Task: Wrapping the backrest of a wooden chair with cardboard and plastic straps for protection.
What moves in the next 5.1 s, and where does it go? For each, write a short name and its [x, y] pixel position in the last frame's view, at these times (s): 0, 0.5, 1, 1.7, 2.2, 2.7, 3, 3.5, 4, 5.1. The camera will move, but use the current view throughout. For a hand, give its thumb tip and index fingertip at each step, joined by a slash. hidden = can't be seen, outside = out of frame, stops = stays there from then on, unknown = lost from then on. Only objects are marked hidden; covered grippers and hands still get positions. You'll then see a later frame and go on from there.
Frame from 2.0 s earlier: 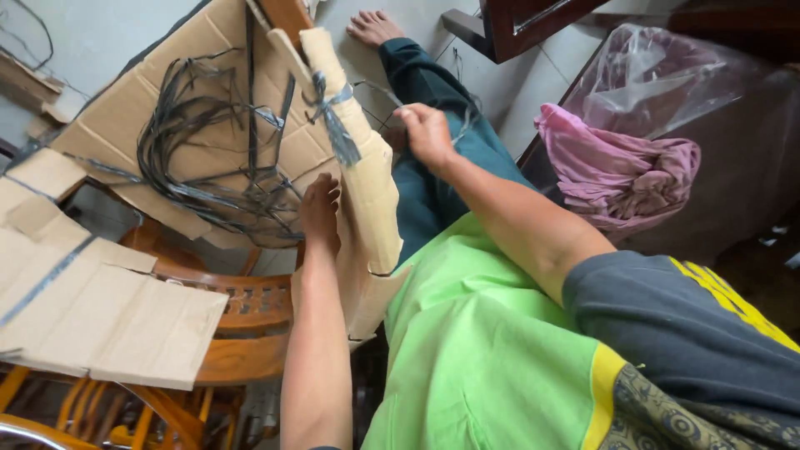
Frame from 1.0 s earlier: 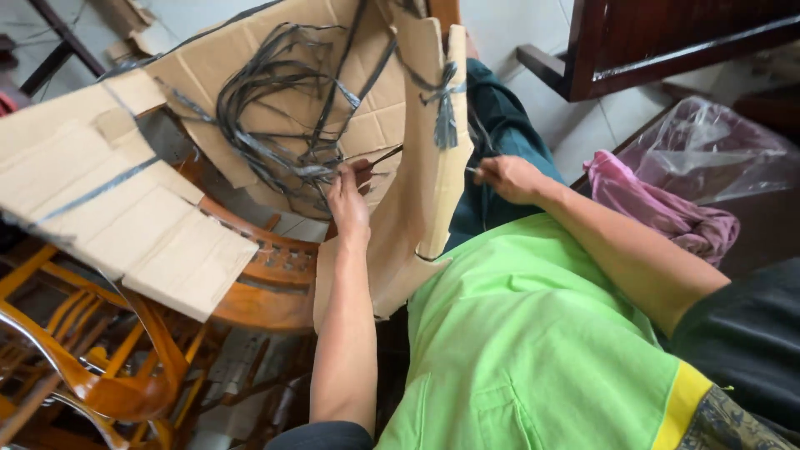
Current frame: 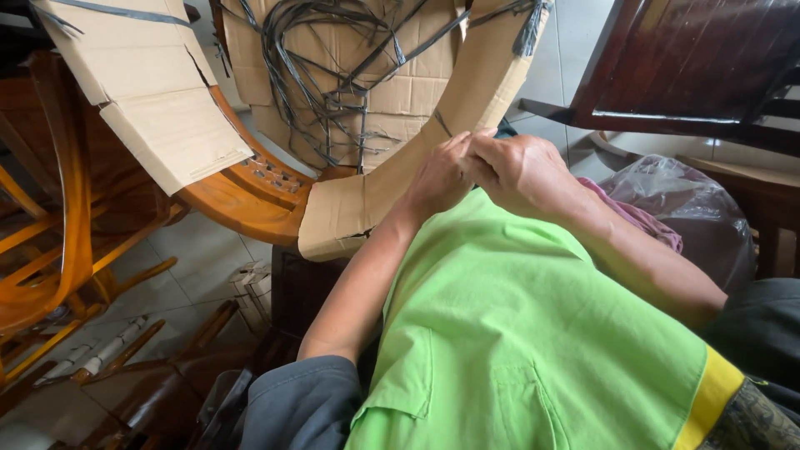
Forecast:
thin black plastic strap: [448, 129] [447, 127] [448, 129] [448, 115] [456, 114] [448, 110] [443, 108] [449, 107] [460, 137] [499, 138]
folded cardboard sheet: [431, 144] [439, 141] [442, 141] [443, 137] [450, 139] stops
left hand: [486, 149]/[491, 152] [470, 126]/[495, 143] [467, 138]/[461, 167] [468, 119]/[471, 153] [472, 119]/[473, 130] [461, 107]/[460, 101] [451, 112]/[432, 79] [456, 110]/[460, 121] [469, 114]/[472, 130] [456, 106]/[465, 133]
right hand: [468, 162]/[484, 167] [492, 66]/[474, 66] [464, 120]/[461, 128] [493, 99]/[488, 112] [486, 133]/[479, 119] [470, 146]/[479, 142] [468, 149]/[466, 140] [470, 144]/[470, 136] [489, 160]/[482, 146] [602, 140]/[620, 131]

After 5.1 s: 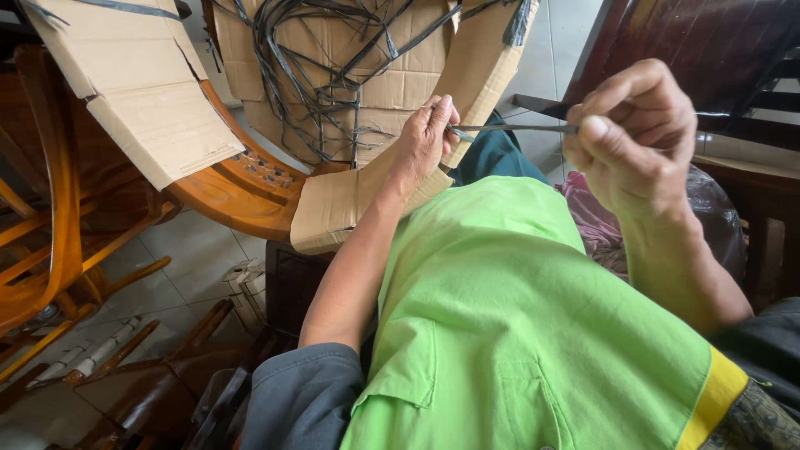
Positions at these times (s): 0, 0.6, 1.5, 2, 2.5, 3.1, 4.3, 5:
thin black plastic strap: [488, 127] [468, 124] [451, 130] [443, 121] [445, 125] [443, 128] [471, 129] [452, 123]
left hand: [446, 98]/[455, 125] [458, 110]/[452, 131] [447, 80]/[448, 89] [358, 326]/[379, 213] [464, 337]/[460, 253] [449, 153]/[447, 134] [468, 141]/[466, 147] [461, 125]/[460, 127]
right hand: [587, 125]/[604, 116] [477, 141]/[486, 92] [452, 142]/[461, 140] [456, 127]/[459, 132] [448, 130]/[451, 134] [453, 134]/[451, 134] [488, 86]/[492, 73] [476, 136]/[472, 131]

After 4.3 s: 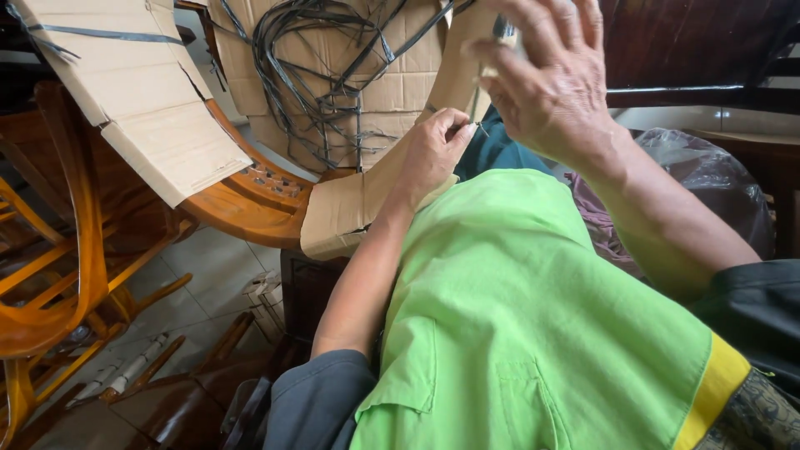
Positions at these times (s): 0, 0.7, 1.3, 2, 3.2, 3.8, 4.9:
thin black plastic strap: [474, 112] [455, 110] [452, 106] [456, 108] [458, 118] [462, 119] [458, 111]
folded cardboard sheet: [425, 138] [425, 138] [425, 138] [425, 138] [425, 138] [425, 138] [409, 128]
left hand: [472, 126]/[471, 133] [465, 111]/[464, 114] [462, 123]/[441, 102] [453, 124]/[455, 123] [453, 134]/[448, 143] [448, 127]/[455, 132] [358, 167]/[356, 173]
right hand: [488, 65]/[491, 51] [481, 122]/[476, 117] [469, 115]/[465, 118] [479, 122]/[474, 131] [468, 116]/[472, 120] [490, 101]/[496, 109] outside

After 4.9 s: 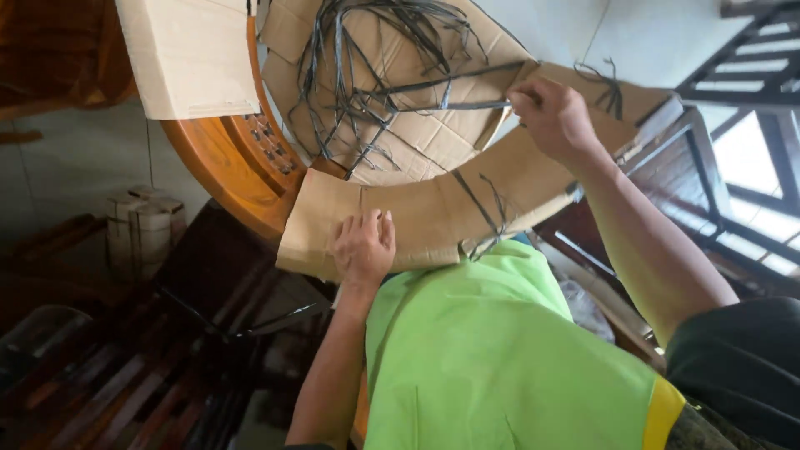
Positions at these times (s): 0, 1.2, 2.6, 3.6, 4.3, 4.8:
wide black plastic strap: hidden [384, 39] [308, 193] [544, 342] [439, 226] [433, 239]
folded cardboard sheet: [450, 212] [436, 214] [418, 266] [441, 226] [453, 221] [453, 221]
left hand: [386, 214]/[379, 217] [383, 223]/[384, 227] [255, 156]/[282, 145] [398, 241]/[390, 236] [393, 229]/[412, 221] [346, 154]/[357, 131]
right hand: [515, 99]/[511, 103] [418, 54]/[415, 58] [444, 158]/[462, 125] [638, 364]/[626, 374] [415, 276]/[417, 250] [507, 327]/[499, 329]

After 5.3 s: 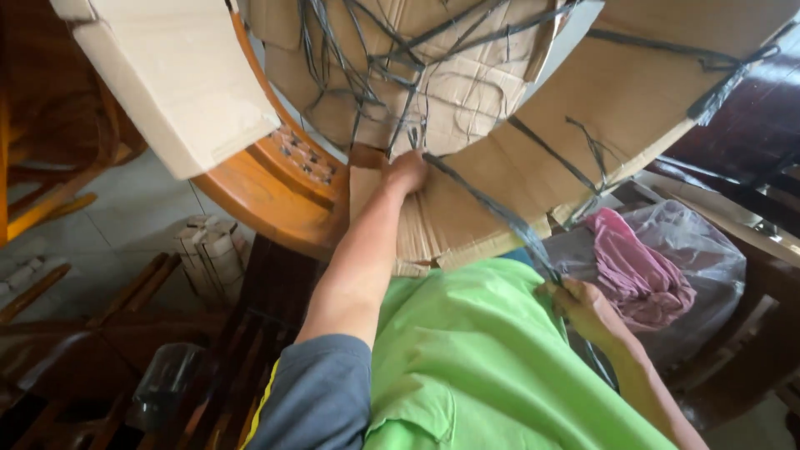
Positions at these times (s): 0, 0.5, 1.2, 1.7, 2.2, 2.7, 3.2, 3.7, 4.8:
wide black plastic strap: [500, 210] [490, 216] [463, 222] [461, 220] [451, 226] [480, 234] [465, 274] [465, 276] [487, 258]
folded cardboard sheet: [519, 181] [519, 181] [519, 181] [515, 192] [507, 208] [497, 221] [501, 231] stops
left hand: [420, 163]/[421, 155] [437, 160]/[433, 163] [443, 159]/[436, 166] [458, 222]/[475, 202] [452, 268]/[468, 266] [447, 240]/[454, 233] [468, 276]/[472, 267] [468, 280]/[459, 274] [470, 246]/[479, 239]
right hand: [551, 288]/[544, 298] [514, 271]/[513, 283] [445, 253]/[449, 238] [447, 246]/[459, 249] [451, 279]/[464, 276] [485, 305]/[491, 308] [462, 315]/[463, 317] [476, 292]/[480, 283] [454, 264]/[456, 262]

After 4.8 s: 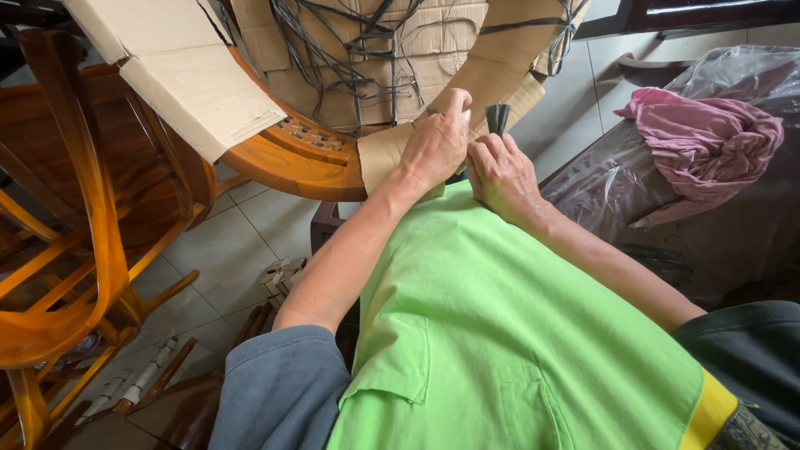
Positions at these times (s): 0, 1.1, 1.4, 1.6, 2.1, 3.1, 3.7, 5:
wide black plastic strap: [492, 127] [463, 151] [481, 153] [492, 157] [462, 130] [470, 125] [461, 119] [472, 133]
left hand: [466, 115]/[472, 105] [450, 152]/[438, 156] [471, 147]/[464, 156] [480, 142]/[476, 151] [481, 150]/[481, 152] [469, 152]/[467, 105] [465, 153]/[481, 105] [470, 151]/[464, 154]
right hand: [468, 154]/[469, 151] [501, 159]/[504, 162] [512, 169]/[516, 169] [534, 169]/[533, 167] [496, 126]/[487, 114] [482, 141]/[479, 136] [484, 146]/[487, 147] [479, 149]/[480, 148]

